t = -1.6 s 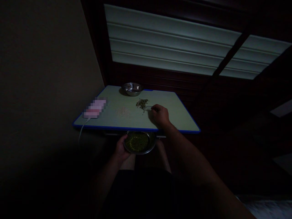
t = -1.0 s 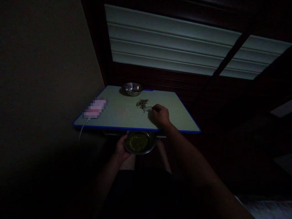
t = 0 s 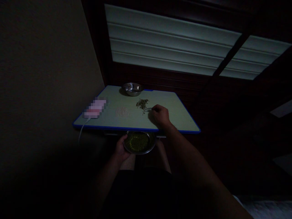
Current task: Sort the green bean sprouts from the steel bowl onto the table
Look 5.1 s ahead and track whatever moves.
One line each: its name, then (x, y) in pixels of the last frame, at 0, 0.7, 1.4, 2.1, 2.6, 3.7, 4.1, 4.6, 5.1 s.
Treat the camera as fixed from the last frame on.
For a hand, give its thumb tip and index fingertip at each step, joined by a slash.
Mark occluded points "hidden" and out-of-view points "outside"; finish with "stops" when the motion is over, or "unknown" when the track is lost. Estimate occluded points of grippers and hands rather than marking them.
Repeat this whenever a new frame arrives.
clear plastic scraper: (148, 109) (148, 110) (147, 110) (148, 111) (148, 110) (144, 113) (146, 113) (142, 118) (140, 123)
right hand: (153, 111)/(151, 111) (153, 112)/(151, 111) (152, 112)/(150, 111) (153, 111)/(151, 111) (152, 112)/(151, 111) (149, 113)/(148, 113) (151, 113)/(150, 110) (146, 119)/(145, 115) (144, 123)/(142, 119)

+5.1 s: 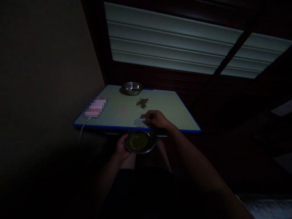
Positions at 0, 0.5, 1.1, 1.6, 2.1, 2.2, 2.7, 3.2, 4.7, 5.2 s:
clear plastic scraper: (141, 122) (141, 125) (153, 104) (155, 107) (150, 108) (149, 108) (147, 111) (144, 112) (146, 108) (151, 104)
right hand: (144, 122)/(143, 118) (144, 125)/(142, 120) (158, 104)/(157, 105) (159, 109)/(159, 108) (153, 109)/(153, 109) (152, 109)/(153, 109) (151, 111)/(152, 111) (147, 115)/(148, 114) (150, 109)/(148, 109) (156, 106)/(153, 105)

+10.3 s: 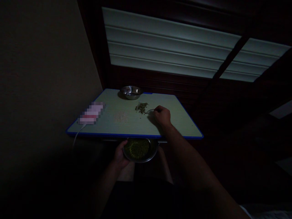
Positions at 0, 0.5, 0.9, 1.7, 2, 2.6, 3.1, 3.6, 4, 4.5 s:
clear plastic scraper: (151, 111) (150, 112) (150, 113) (150, 111) (150, 111) (148, 112) (149, 113) (148, 114) (151, 112) (145, 116)
right hand: (155, 112)/(153, 112) (156, 112)/(153, 112) (156, 112)/(153, 112) (155, 112)/(152, 112) (155, 112)/(153, 112) (153, 112)/(151, 112) (154, 112)/(151, 112) (153, 113)/(150, 114) (156, 112)/(154, 113) (149, 113)/(148, 114)

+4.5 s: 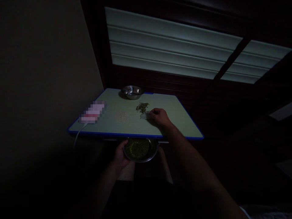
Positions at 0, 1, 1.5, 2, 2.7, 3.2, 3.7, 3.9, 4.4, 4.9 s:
clear plastic scraper: (145, 116) (137, 115) (141, 119) (142, 123) (137, 130) (135, 128) (136, 122) (150, 107) stops
right hand: (150, 113)/(149, 114) (141, 114)/(142, 115) (147, 117)/(147, 117) (148, 124)/(145, 119) (141, 129)/(138, 125) (140, 129)/(137, 124) (143, 122)/(141, 117) (154, 110)/(153, 107) (155, 110)/(153, 109) (154, 111)/(152, 111)

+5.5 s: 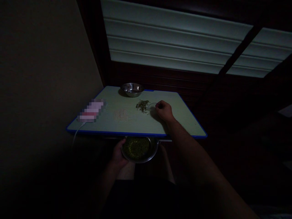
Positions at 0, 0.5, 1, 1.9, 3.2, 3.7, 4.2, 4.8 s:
clear plastic scraper: (152, 106) (153, 109) (150, 111) (151, 109) (150, 109) (151, 110) (152, 111) (149, 108)

